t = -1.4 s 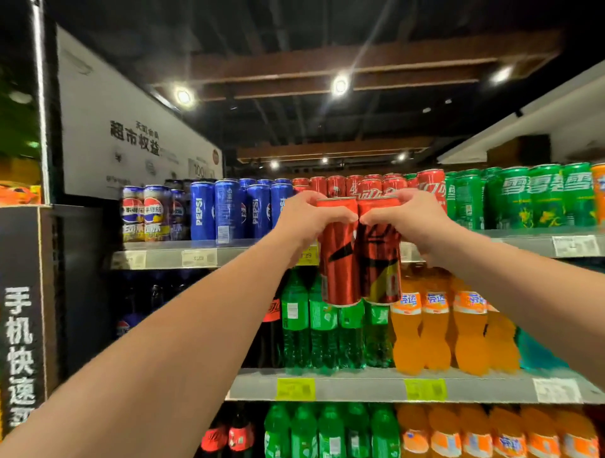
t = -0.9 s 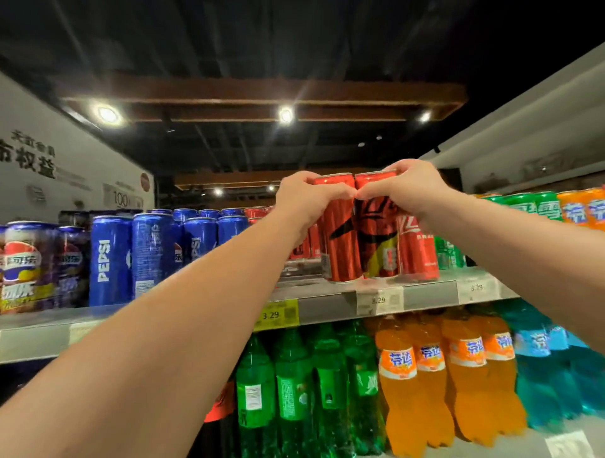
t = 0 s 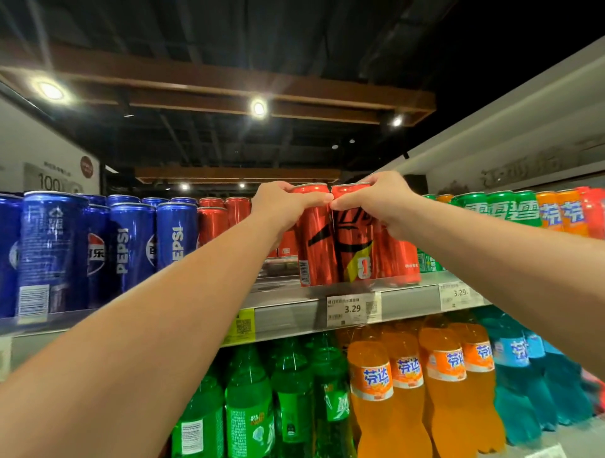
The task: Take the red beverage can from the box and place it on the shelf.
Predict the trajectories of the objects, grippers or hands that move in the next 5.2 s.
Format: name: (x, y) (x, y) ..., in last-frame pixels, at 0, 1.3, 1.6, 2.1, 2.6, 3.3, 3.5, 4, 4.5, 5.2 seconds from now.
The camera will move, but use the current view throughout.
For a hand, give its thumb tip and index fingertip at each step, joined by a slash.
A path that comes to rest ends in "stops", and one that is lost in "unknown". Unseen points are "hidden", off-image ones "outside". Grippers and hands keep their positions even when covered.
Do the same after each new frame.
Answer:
left hand: (333, 195)/(302, 190) (336, 228)/(295, 214) (330, 229)/(305, 226) (336, 244)/(305, 233) (319, 279)/(298, 274) outside outside unknown
right hand: (324, 203)/(354, 185) (343, 264)/(374, 241) (348, 262)/(375, 245) (351, 263)/(375, 248) (366, 294)/(379, 289) outside outside unknown

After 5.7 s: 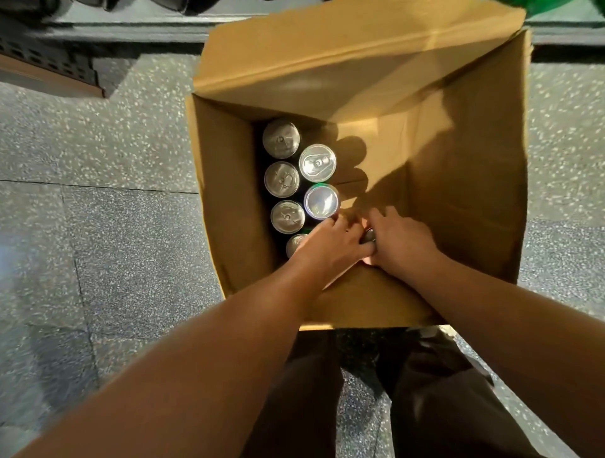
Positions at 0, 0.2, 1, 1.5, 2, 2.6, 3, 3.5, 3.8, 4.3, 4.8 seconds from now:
red cola can with black and yellow stripes: (342, 244) (344, 242) (352, 234) (360, 225) hidden hidden hidden hidden hidden hidden hidden
classic red cola can: (370, 241) (367, 237) (377, 229) (397, 216) hidden hidden hidden hidden hidden hidden hidden
left hand: (347, 253)/(370, 232) (340, 255)/(362, 232) (348, 242)/(368, 226) (355, 242)/(400, 222) unknown
right hand: (368, 247)/(368, 214) (363, 245)/(361, 210) (376, 244)/(380, 207) (409, 234)/(396, 191) unknown

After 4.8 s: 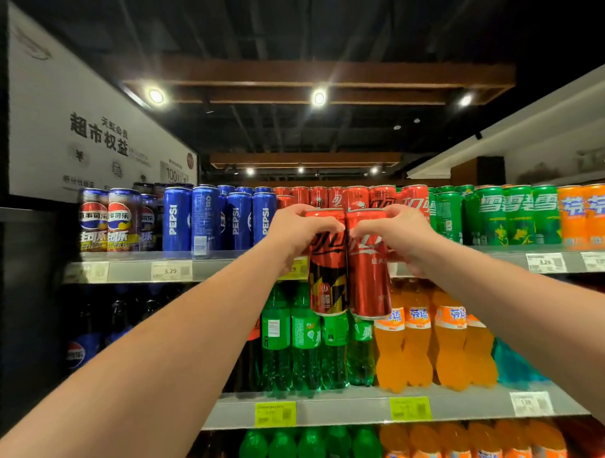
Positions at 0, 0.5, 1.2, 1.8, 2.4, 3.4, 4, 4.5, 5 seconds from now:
red cola can with black and yellow stripes: (327, 263) (302, 215) (300, 214) (297, 223) (294, 221) (295, 220) (299, 223) (299, 223) hidden
classic red cola can: (369, 264) (336, 209) (328, 212) (324, 222) (320, 221) (321, 221) (328, 222) (328, 222) hidden
left hand: (344, 228)/(325, 214) (314, 184)/(299, 176) (314, 188)/(301, 182) (307, 194)/(287, 190) (303, 213)/(280, 207) (306, 225)/(288, 218) (298, 263)/(290, 253) (275, 362)/(264, 347) outside
right hand: (346, 232)/(366, 215) (317, 181)/(338, 167) (311, 185)/(336, 177) (307, 197)/(336, 189) (311, 226)/(336, 210) (315, 234)/(338, 224) (337, 264)/(346, 265) (306, 346)/(316, 342) outside

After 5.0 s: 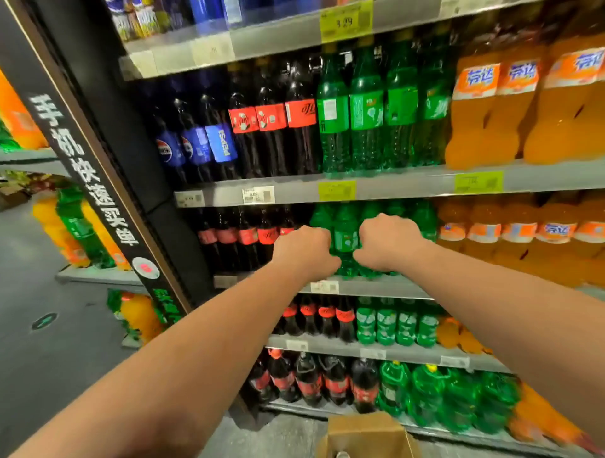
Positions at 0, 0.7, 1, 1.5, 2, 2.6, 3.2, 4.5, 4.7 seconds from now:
classic red cola can: hidden outside outside outside hidden hidden outside (360, 391) (371, 360)
green Sprite can: hidden outside outside outside outside outside outside (397, 372) (410, 340)
left hand: (336, 256)/(327, 245) (378, 396)/(370, 386) (364, 429)/(361, 420) outside outside outside outside (364, 383)/(344, 353) (376, 342)/(346, 314)
right hand: (359, 248)/(369, 245) (395, 384)/(402, 384) (389, 422)/(391, 419) outside outside outside outside/(366, 453) (388, 372)/(391, 344) (399, 333)/(406, 299)

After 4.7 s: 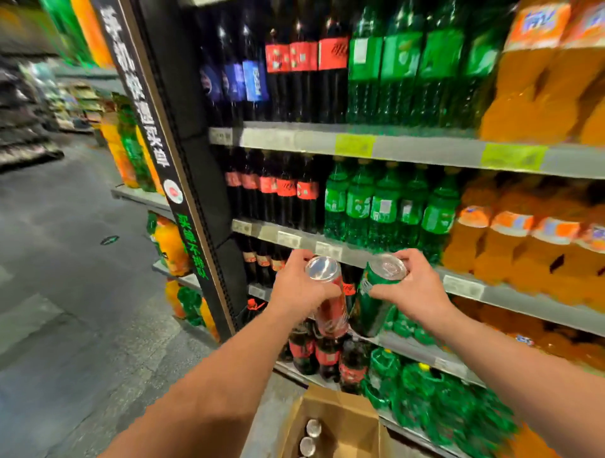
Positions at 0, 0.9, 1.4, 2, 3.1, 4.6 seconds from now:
classic red cola can: (327, 297) (425, 91) outside outside outside outside
green Sprite can: (376, 296) (533, 73) outside outside outside outside
left hand: (341, 287)/(321, 257) (480, 26)/(444, 19) outside outside outside outside
right hand: (367, 287)/(387, 258) outside outside outside outside outside

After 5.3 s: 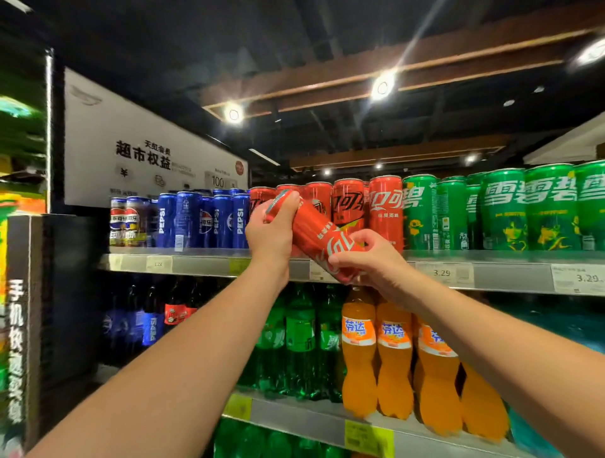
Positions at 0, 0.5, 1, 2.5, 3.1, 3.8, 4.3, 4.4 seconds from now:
red cola can with black and yellow stripes: (262, 202) (262, 202) (262, 202) (262, 220) (273, 220) (250, 230) hidden hidden
classic red cola can: (317, 236) (264, 228) (252, 230) (277, 213) (285, 218) (250, 208) stops
left hand: (296, 193)/(287, 198) (228, 209)/(228, 211) (225, 238)/(237, 232) (261, 229)/(253, 216) (274, 230)/(264, 218) (253, 204)/(261, 207) (235, 201)/(247, 198) (237, 203)/(247, 199)
right hand: (322, 265)/(338, 244) (273, 227)/(303, 212) (258, 195)/(278, 198) (262, 203)/(279, 201) (270, 208)/(289, 205) (235, 200)/(252, 197) (228, 196)/(256, 189) (230, 197)/(253, 192)

